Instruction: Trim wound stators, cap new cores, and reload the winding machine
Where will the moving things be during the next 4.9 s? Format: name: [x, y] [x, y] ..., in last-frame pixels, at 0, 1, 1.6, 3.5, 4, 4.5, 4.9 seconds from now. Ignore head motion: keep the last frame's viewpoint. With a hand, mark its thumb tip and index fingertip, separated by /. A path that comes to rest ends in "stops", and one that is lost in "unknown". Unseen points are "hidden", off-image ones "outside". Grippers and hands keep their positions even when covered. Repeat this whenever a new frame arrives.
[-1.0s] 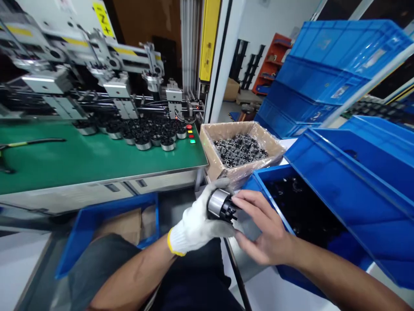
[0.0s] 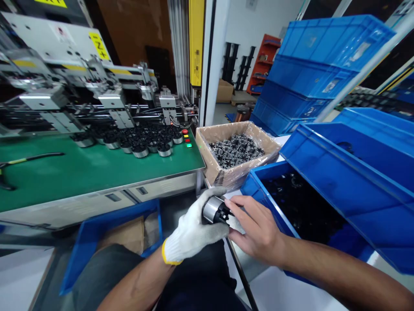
steel stator core: [212, 209] [232, 194] [220, 224] [157, 124] hidden hidden hidden
black plastic end cap: [223, 213] [226, 191] [224, 211] hidden hidden hidden hidden
steel stator core: hidden hidden hidden hidden hidden [253, 125] [203, 194]
left hand: [225, 227]/[222, 194] [233, 207]/[225, 186] [242, 247]/[232, 208] [165, 127]/[155, 111] [241, 144]/[239, 139] [258, 133]/[253, 128] [207, 205]/[211, 176]
right hand: [230, 222]/[224, 203] [243, 212]/[243, 189] [229, 225]/[226, 210] unknown

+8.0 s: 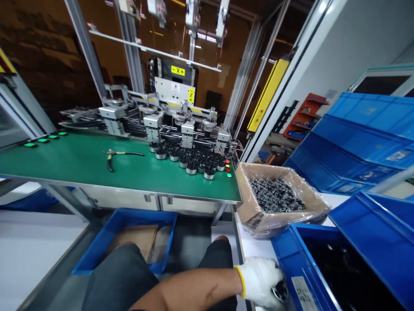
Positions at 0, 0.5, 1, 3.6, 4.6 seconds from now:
steel stator core: [279, 290] outside [252, 245] hidden [270, 263]
black plastic end cap: [276, 294] [288, 308] [243, 251] hidden hidden
black plastic end cap: hidden hidden [391, 238] hidden [271, 249]
left hand: outside/[277, 282] outside/[297, 306] [257, 235]/[261, 223] unknown

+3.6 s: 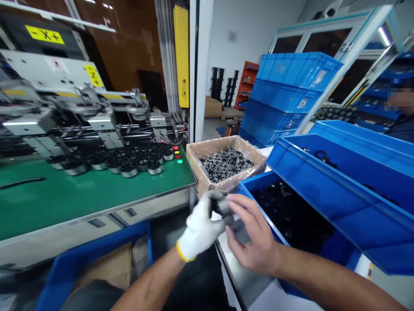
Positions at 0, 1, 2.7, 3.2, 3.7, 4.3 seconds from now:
steel stator core: hidden [213, 233] [112, 156] hidden hidden hidden
steel stator core: hidden hidden hidden hidden [240, 145] [190, 217]
right hand: [230, 230]/[225, 207] [223, 236]/[217, 220] [265, 198]/[258, 195] [271, 206]/[258, 201] [276, 209]/[267, 214] [248, 188]/[257, 181]

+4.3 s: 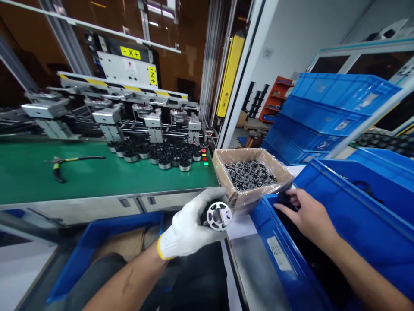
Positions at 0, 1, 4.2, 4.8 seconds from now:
steel stator core: [218, 215] [225, 223] [226, 222] [233, 228]
black plastic end cap: [285, 200] [245, 232] [216, 227] [225, 228]
black plastic end cap: hidden hidden [334, 188] [245, 232]
left hand: [220, 234]/[220, 193] [229, 248]/[226, 211] [234, 252]/[234, 209] [245, 249]/[240, 215]
right hand: [273, 201]/[283, 196] [242, 243]/[250, 219] [306, 206]/[319, 182] [254, 241]/[251, 218]

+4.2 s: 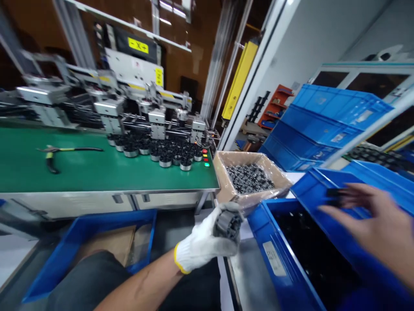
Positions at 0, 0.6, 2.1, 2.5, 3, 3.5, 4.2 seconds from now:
steel stator core: [229, 225] [241, 231] [254, 218] [254, 245] [256, 250] [259, 239] [196, 196]
black plastic end cap: [336, 198] [255, 235] [248, 214] [258, 233] [260, 238] [261, 230] [197, 189]
left hand: [237, 256]/[237, 212] [247, 253]/[242, 218] [254, 236]/[247, 213] [257, 274]/[254, 225] [271, 291]/[254, 236] [259, 264]/[254, 225] [199, 201]/[195, 193]
right hand: [308, 214]/[322, 191] [256, 246]/[256, 222] [268, 242]/[275, 217] [250, 249]/[255, 232] [251, 254]/[251, 234] [258, 246]/[264, 224] [256, 289]/[238, 266]

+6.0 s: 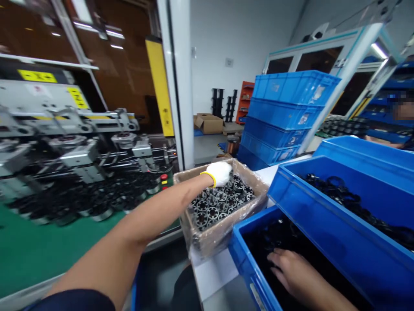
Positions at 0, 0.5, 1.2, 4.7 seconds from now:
black plastic end cap: hidden [267, 245] outside hidden
right hand: [277, 266]/[266, 263] [270, 240]/[266, 231] outside [342, 192]/[355, 181]

